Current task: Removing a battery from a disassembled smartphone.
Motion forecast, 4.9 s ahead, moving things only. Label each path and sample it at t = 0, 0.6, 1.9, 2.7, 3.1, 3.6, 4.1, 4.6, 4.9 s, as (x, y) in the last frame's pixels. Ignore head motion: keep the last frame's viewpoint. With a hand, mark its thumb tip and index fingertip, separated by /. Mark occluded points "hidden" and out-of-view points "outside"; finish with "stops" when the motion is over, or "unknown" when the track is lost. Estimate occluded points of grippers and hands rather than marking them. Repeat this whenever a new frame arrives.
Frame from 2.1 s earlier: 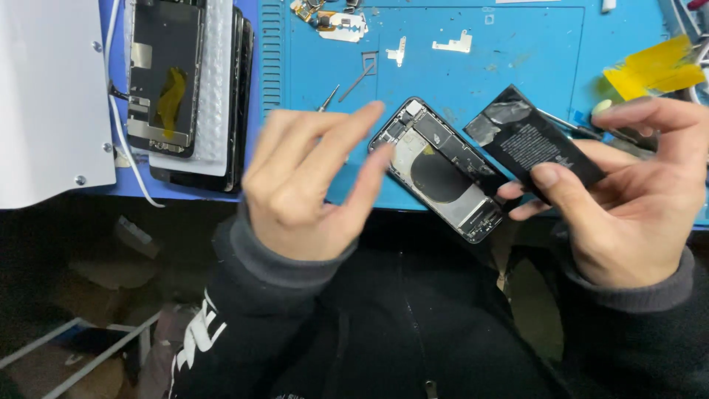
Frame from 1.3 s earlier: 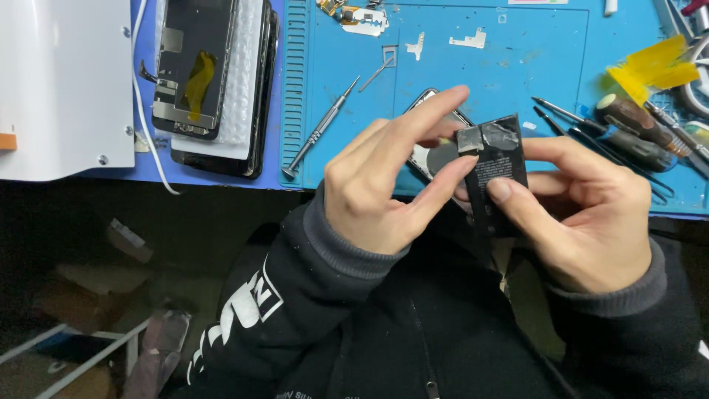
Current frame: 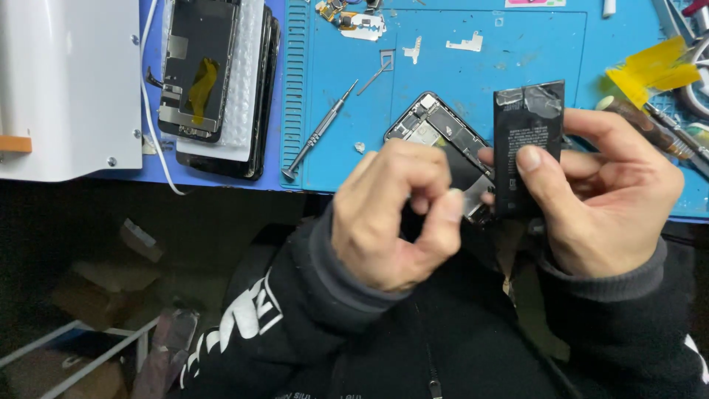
black smartphone battery: (527, 150) (509, 147) (484, 175) (474, 180) (485, 176) (466, 226) (498, 186) (448, 262) (445, 269)
left hand: (460, 195)/(441, 190) (357, 157)/(358, 143) (455, 180)/(460, 163) (449, 210)/(443, 135) (449, 198)/(463, 174) (433, 239)/(427, 229) (413, 176)/(401, 123) (408, 255)/(433, 222) (413, 266)/(432, 241)
right hand: (528, 150)/(539, 114) (556, 145)/(527, 130) (511, 164)/(507, 154) (524, 175)/(511, 156) (521, 187)/(507, 159) (502, 235)/(500, 197) (524, 203)/(533, 182) (474, 278)/(469, 242) (461, 279)/(450, 244)

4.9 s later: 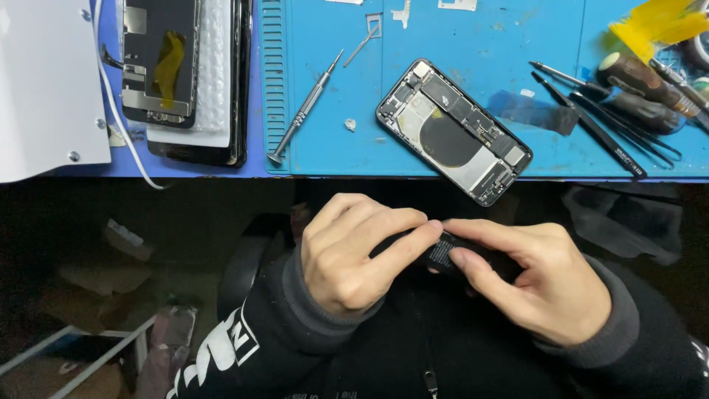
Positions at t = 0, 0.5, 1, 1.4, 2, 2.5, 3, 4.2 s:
black smartphone battery: (448, 250) (459, 251) (499, 187) (489, 143) (497, 156) (500, 148) (471, 156) (473, 138)
left hand: (414, 249)/(433, 220) (430, 238)/(438, 220) (414, 184)/(414, 168) (477, 129)/(482, 85) (461, 134)/(486, 98) (449, 92)/(445, 72) (441, 125)/(467, 63) (473, 133)/(469, 68)
right hand: (464, 261)/(451, 225) (469, 258)/(457, 220) (506, 195)/(497, 158) (495, 160)/(505, 111) (508, 170)/(508, 117) (518, 153)/(516, 94) (497, 173)/(514, 146) (489, 119)/(514, 95)

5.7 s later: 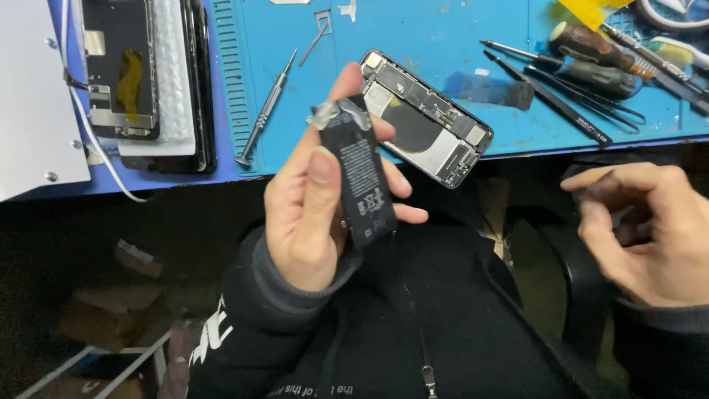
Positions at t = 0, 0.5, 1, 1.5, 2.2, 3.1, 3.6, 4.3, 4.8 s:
black smartphone battery: (360, 168) (460, 180) (464, 160) (472, 165) (441, 178) (440, 168) (455, 147) stops
left hand: (318, 158)/(343, 85) (449, 167)/(463, 96) (478, 175)/(460, 93) (482, 179)/(477, 97) (444, 155)/(460, 90) (426, 145)/(447, 82) (469, 166)/(447, 82) (470, 165)/(440, 82) (466, 167)/(441, 79)
right hand: (585, 202)/(600, 182) (504, 134)/(511, 107) (486, 122)/(502, 105) (497, 130)/(509, 109) (518, 103)/(504, 113) (545, 110)/(526, 103) (477, 122)/(483, 94) (472, 118)/(476, 90) (479, 126)/(486, 110)

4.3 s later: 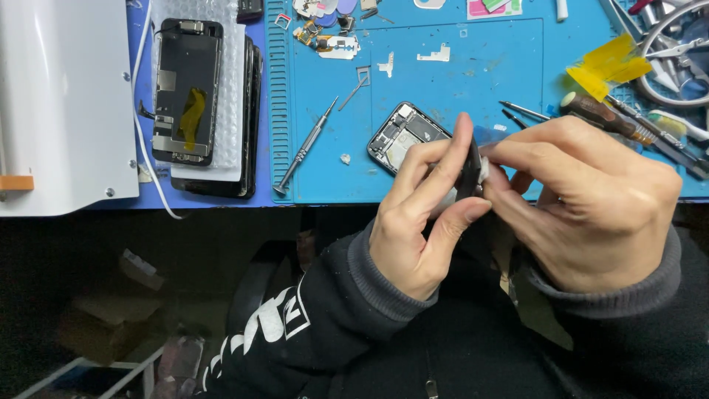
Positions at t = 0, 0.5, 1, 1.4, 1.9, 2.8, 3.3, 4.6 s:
black smartphone battery: (470, 186) (471, 191) (454, 198) (456, 203) (482, 195) (484, 196) (463, 201) (484, 211)
left hand: (483, 204)/(461, 132) (480, 206)/(462, 130) (425, 181)/(454, 125) (427, 179)/(464, 132) (497, 209)/(484, 137) (492, 209)/(477, 138) (438, 179)/(481, 149) (478, 196)/(494, 142)
right hand: (487, 164)/(493, 142) (492, 170)/(498, 157) (569, 188)/(572, 204) (590, 254)/(605, 255) (502, 182)/(505, 159) (491, 178)/(516, 159) (613, 223)/(620, 245) (523, 191)/(510, 156)

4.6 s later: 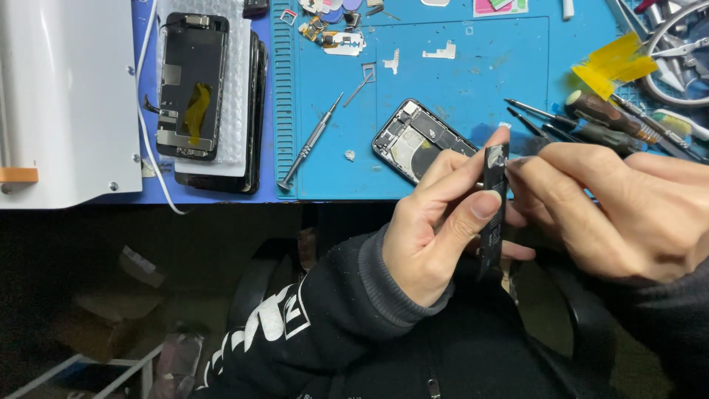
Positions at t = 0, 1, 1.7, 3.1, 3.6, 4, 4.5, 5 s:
black smartphone battery: (495, 212) (496, 223) (485, 211) (501, 228) (510, 236) (503, 233) (498, 231) (492, 225)
left hand: (490, 197)/(505, 143) (485, 198)/(508, 148) (466, 181)/(501, 140) (500, 206)/(523, 157) (511, 215)/(538, 192) (506, 211)/(535, 180) (489, 206)/(519, 163) (474, 197)/(509, 157)
right hand: (534, 192)/(522, 157) (551, 204)/(556, 191) (575, 269)/(568, 251) (600, 257)/(583, 239) (535, 181)/(536, 157) (524, 168)/(543, 163) (542, 194)/(539, 185) (593, 241)/(600, 254)

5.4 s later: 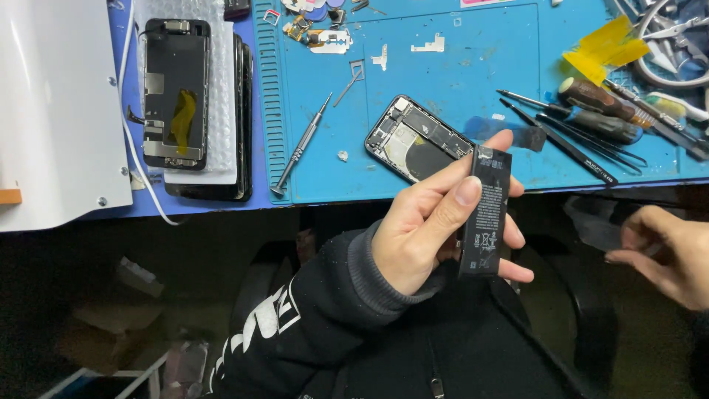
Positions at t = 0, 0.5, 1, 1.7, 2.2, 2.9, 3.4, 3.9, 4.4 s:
black smartphone battery: (486, 212) (469, 187) (470, 176) (481, 198) (490, 216) (466, 202) (475, 201) (479, 213) (466, 209)
left hand: (467, 185)/(499, 143) (441, 157)/(473, 120) (449, 151)/(476, 115) (488, 197)/(487, 130) (495, 205)/(503, 143) (453, 177)/(482, 131) (454, 173)/(492, 135) (457, 178)/(507, 187) (452, 175)/(491, 182)

